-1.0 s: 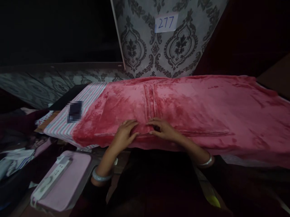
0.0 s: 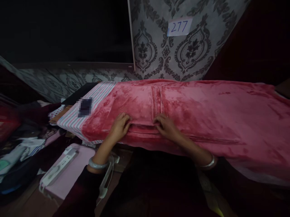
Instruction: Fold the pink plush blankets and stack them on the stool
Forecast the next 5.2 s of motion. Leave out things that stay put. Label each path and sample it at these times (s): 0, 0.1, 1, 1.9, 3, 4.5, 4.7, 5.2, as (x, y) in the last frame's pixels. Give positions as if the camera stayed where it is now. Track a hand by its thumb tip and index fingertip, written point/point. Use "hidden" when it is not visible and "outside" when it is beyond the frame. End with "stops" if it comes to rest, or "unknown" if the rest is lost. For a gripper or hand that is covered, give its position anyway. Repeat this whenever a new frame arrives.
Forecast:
left hand: (130, 122)/(131, 124) (130, 125)/(131, 126) (151, 135)/(154, 128) (149, 135)/(154, 129) (153, 132)/(155, 126) (148, 134)/(154, 130) (148, 133)/(153, 128) (154, 129)/(158, 126)
right hand: (156, 125)/(153, 126) (157, 127)/(153, 129) (156, 134)/(152, 136) (161, 120)/(156, 111) (162, 122)/(156, 116) (147, 94)/(147, 87) (141, 101)/(145, 94) (172, 106)/(170, 99)

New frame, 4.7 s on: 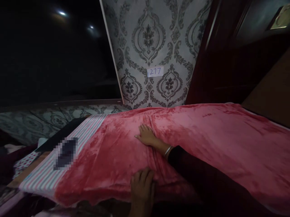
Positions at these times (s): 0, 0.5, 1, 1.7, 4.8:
pink plush blanket: (152, 149) (156, 146) (157, 145) (159, 146) (182, 148)
left hand: (147, 179)/(153, 171) (154, 177)/(158, 169) (165, 159)/(168, 154) (157, 138)/(157, 135) (154, 115)/(151, 114)
right hand: (135, 134)/(139, 125) (168, 138)/(164, 129) (174, 154)/(171, 143) (174, 154)/(171, 143) (203, 136)/(203, 139)

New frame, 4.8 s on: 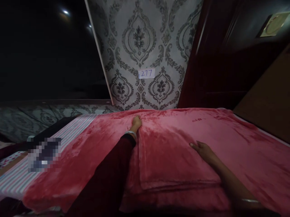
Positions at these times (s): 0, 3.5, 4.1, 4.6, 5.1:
pink plush blanket: (168, 154) (135, 159) (137, 154) (137, 145) (145, 159)
left hand: (144, 118)/(141, 117) (104, 188)/(106, 170) unknown
right hand: (188, 143)/(188, 146) (168, 131)/(164, 129) (175, 154)/(184, 142) (179, 128)/(179, 114) (209, 159)/(206, 160)

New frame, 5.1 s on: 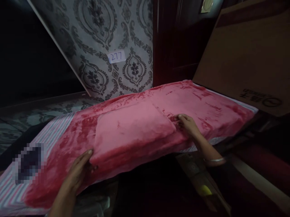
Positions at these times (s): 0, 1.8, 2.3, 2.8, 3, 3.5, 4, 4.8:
left hand: (96, 151)/(93, 154) (101, 118)/(100, 116) unknown
right hand: (175, 115)/(174, 116) (151, 104)/(152, 98) (149, 104)/(146, 100) (152, 106)/(154, 98) (161, 115)/(162, 106) (168, 119)/(168, 109) (139, 133)/(136, 122) (156, 124)/(154, 117)

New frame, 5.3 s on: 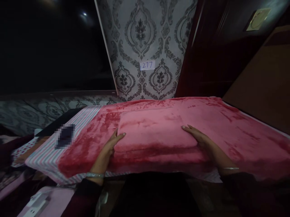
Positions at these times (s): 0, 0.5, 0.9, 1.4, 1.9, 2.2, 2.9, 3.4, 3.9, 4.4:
pink plush blanket: (153, 131) (145, 134) (143, 132) (143, 135) (142, 134) (146, 133) (147, 133) (144, 131) (148, 134) (144, 133)
left hand: (126, 132)/(122, 126) (116, 129)/(115, 124) (166, 157)/(169, 140) (161, 160)/(169, 143) (165, 161)/(170, 144) (151, 144)/(152, 134) (144, 149)/(145, 134) (146, 150)/(145, 136) (146, 149)/(144, 135) (131, 146)/(129, 135)

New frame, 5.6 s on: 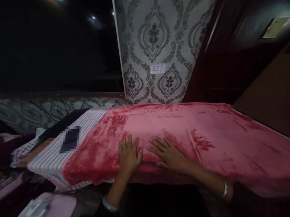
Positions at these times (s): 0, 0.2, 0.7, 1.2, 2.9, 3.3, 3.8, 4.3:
pink plush blanket: (156, 137) (156, 139) (155, 136) (157, 134) (162, 130) (159, 136) (156, 136) (156, 136)
left hand: (139, 149)/(138, 139) (139, 148)/(137, 138) (139, 147)/(137, 137) (152, 143)/(155, 136) (180, 111)/(176, 112) (174, 119)/(171, 116) (171, 134)/(175, 127) (166, 119)/(167, 117)
right hand: (155, 165)/(147, 149) (156, 165)/(148, 148) (173, 163)/(167, 146) (177, 158)/(172, 145) (173, 161)/(171, 146) (176, 158)/(172, 145) (160, 158)/(153, 145) (160, 156)/(153, 144)

